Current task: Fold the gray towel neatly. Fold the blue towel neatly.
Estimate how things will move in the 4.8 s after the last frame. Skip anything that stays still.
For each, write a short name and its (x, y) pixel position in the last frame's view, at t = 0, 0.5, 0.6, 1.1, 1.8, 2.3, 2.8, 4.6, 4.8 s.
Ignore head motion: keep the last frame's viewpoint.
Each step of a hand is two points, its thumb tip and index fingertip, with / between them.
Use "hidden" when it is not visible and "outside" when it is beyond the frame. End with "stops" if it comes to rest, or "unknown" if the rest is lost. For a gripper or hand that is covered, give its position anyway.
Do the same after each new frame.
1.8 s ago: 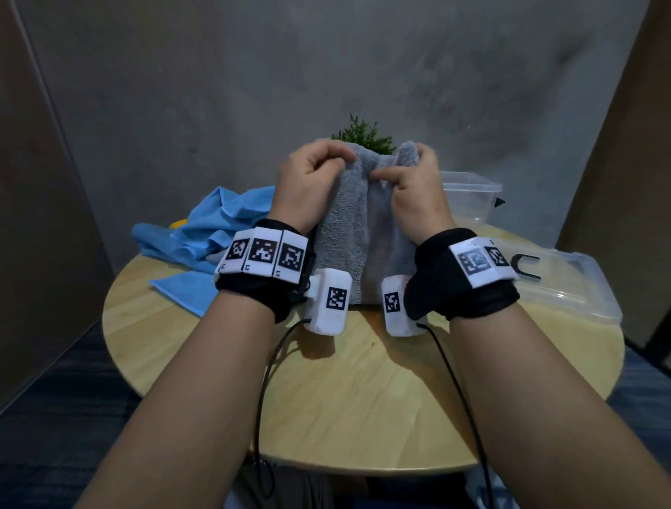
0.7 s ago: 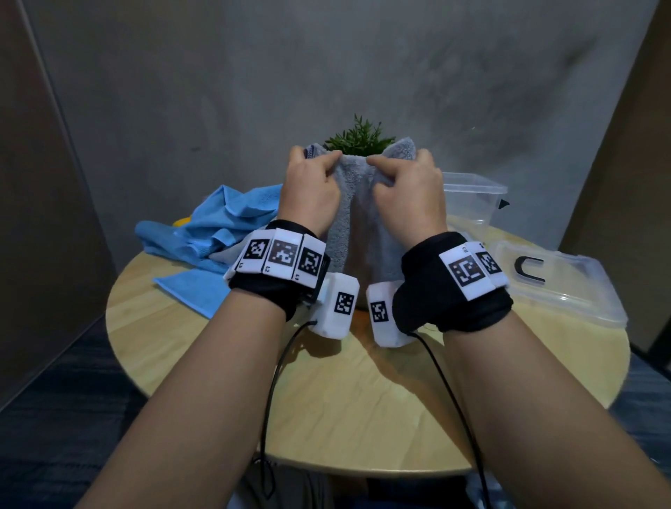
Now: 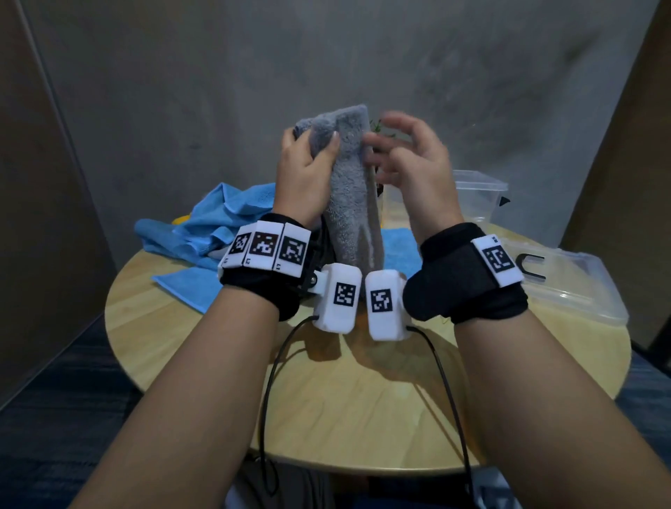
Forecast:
folded gray towel: (348, 189) (391, 164) (414, 158) (467, 241) (463, 242) (442, 241) (442, 241) hidden hidden
blue towel with white tag: (235, 211) (235, 211) (235, 211) (235, 211) (235, 211) (235, 211) (234, 207) (344, 225) (339, 206)
crumpled gray towel: (236, 248) (236, 248) (236, 248) (236, 248) (236, 248) (236, 248) (304, 233) (213, 216) (213, 216)
left hand: (342, 127)/(346, 131) (356, 151)/(320, 142) (391, 187)/(345, 155) (450, 250)/(443, 227) (453, 272)/(442, 253) (342, 214)/(330, 193) (286, 202)/(289, 207) (272, 172)/(276, 183) (286, 172)/(278, 180)
right hand: (378, 153)/(378, 116) (401, 187)/(417, 164) (416, 181)/(425, 150) (466, 243)/(454, 221) (464, 253)/(461, 251) (402, 203)/(405, 207) (326, 238)/(314, 241) unknown

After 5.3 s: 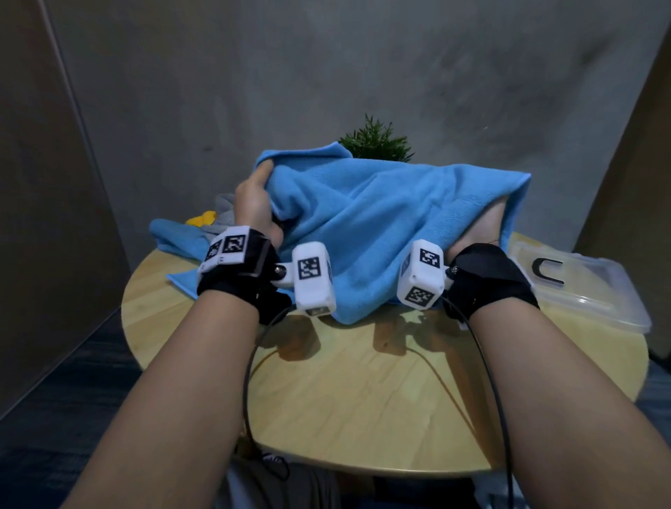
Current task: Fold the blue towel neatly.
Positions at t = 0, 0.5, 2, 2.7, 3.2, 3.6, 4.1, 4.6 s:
blue towel with white tag: (377, 226) (366, 222) (353, 236) (361, 221) (360, 231) (355, 240) (356, 240) (366, 226)
left hand: (279, 155)/(295, 164) (298, 181)/(285, 154) (241, 193)/(213, 170) (226, 182)/(225, 155) (243, 170)/(231, 156) (332, 214)/(326, 147) (307, 190)/(303, 143) (274, 185)/(280, 180)
right hand: (497, 176)/(452, 167) (494, 163)/(410, 166) (456, 195)/(452, 194) (495, 182)/(491, 178) (474, 206)/(478, 172) (398, 204)/(375, 144) (375, 208)/(396, 204) (459, 166)/(465, 179)

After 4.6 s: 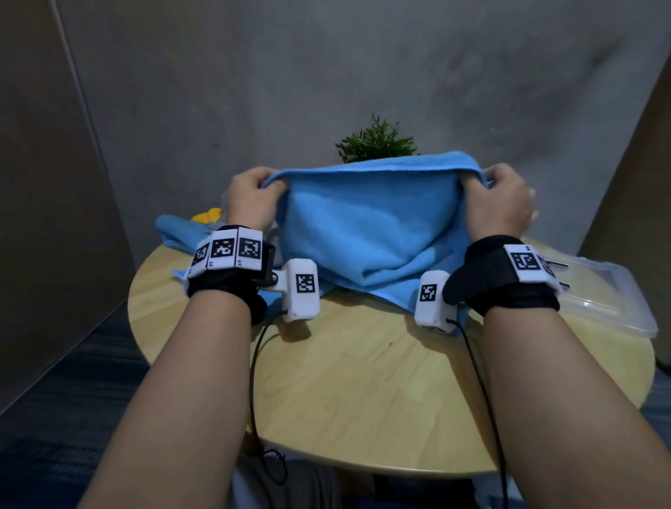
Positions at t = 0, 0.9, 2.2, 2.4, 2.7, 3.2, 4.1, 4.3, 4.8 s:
blue towel with white tag: (372, 226) (359, 230) (368, 210) (361, 205) (367, 230) (370, 245) (404, 189) (401, 198) (420, 192)
left hand: (281, 183)/(288, 178) (256, 180)/(252, 181) (314, 50)/(319, 54) (294, 27)/(303, 38) (307, 105)/(315, 118) (355, 160)/(353, 155) (310, 186)/(320, 148) (308, 199)/(322, 175) (321, 195)/(327, 187)
right hand: (468, 167)/(472, 180) (453, 158)/(454, 145) (373, 114)/(380, 150) (412, 107)/(398, 110) (414, 173)/(412, 132) (351, 188)/(352, 156) (497, 96)/(497, 102) (481, 136)/(483, 147) (522, 135)/(534, 138)

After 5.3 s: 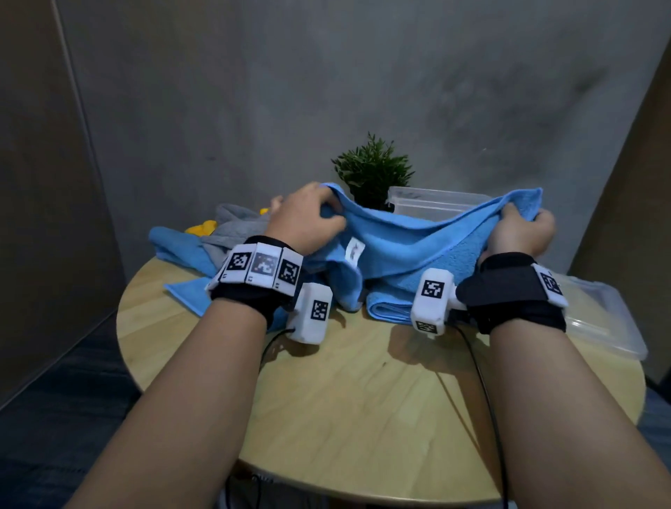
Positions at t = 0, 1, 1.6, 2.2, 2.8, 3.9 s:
blue towel with white tag: (409, 247) (398, 252) (399, 277) (394, 284) (399, 290) (364, 262)
left hand: (350, 219)/(341, 210) (309, 243)/(302, 238) (336, 281)/(343, 266) (338, 221)/(354, 229) (335, 301)/(336, 302) (350, 218)/(346, 196)
right hand: (504, 206)/(514, 209) (491, 231)/(494, 232) (497, 235)/(500, 239) (496, 237)/(499, 238) (493, 238)/(498, 236) (352, 215)/(350, 212)

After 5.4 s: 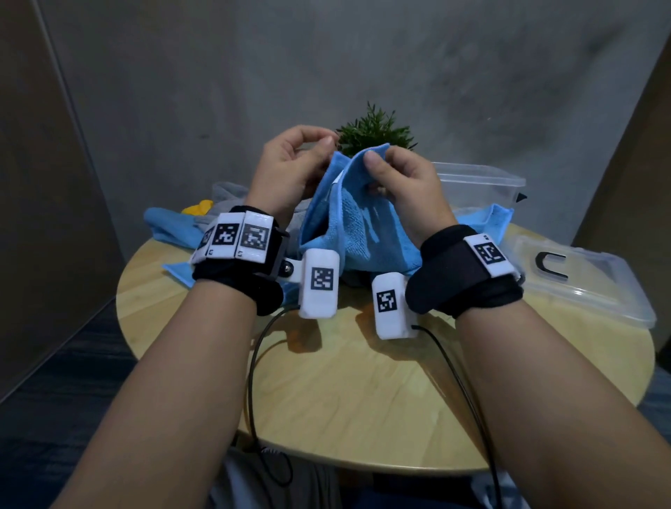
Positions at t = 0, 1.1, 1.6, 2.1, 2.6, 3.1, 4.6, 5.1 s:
blue towel with white tag: (367, 226) (352, 215) (357, 225) (346, 242) (345, 235) (362, 249) (387, 234) (382, 207)
left hand: (335, 145)/(338, 144) (293, 130)/(289, 130) (252, 160)/(259, 157) (254, 207)/(267, 209) (251, 158)/(258, 149) (356, 154)/(360, 198) (368, 191)/(360, 136) (258, 163)/(266, 141)
right hand: (362, 161)/(364, 170) (366, 204)/(381, 199) (465, 217)/(459, 210) (426, 250)/(400, 247) (431, 233)/(429, 227) (379, 217)/(378, 213) (407, 164)/(410, 153) (532, 161)/(543, 151)

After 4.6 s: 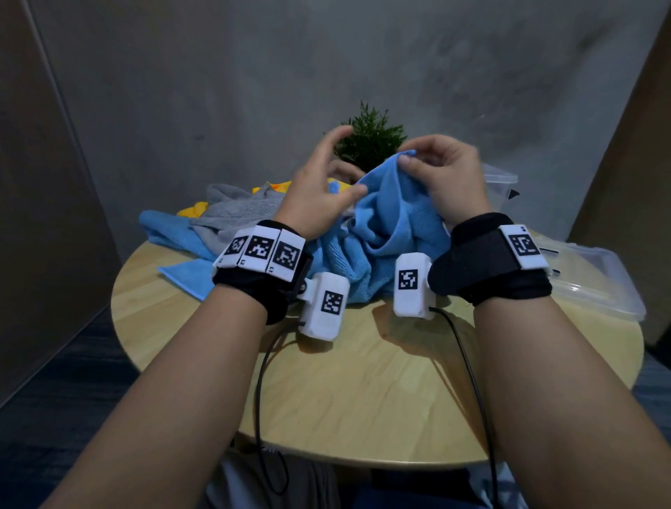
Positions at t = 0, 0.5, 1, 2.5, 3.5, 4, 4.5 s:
blue towel with white tag: (380, 233) (374, 206) (363, 191) (386, 240) (379, 244) (340, 245) (345, 242)
left hand: (360, 190)/(350, 136) (250, 165)/(257, 143) (207, 137)/(223, 122) (306, 229)/(317, 195) (291, 200)/(285, 181) (305, 176)/(305, 207) (313, 187)/(300, 196)
right hand: (398, 163)/(400, 152) (522, 158)/(532, 147) (516, 150)/(509, 135) (527, 209)/(526, 199) (478, 168)/(474, 171) (371, 192)/(368, 204) (376, 200)/(365, 190)

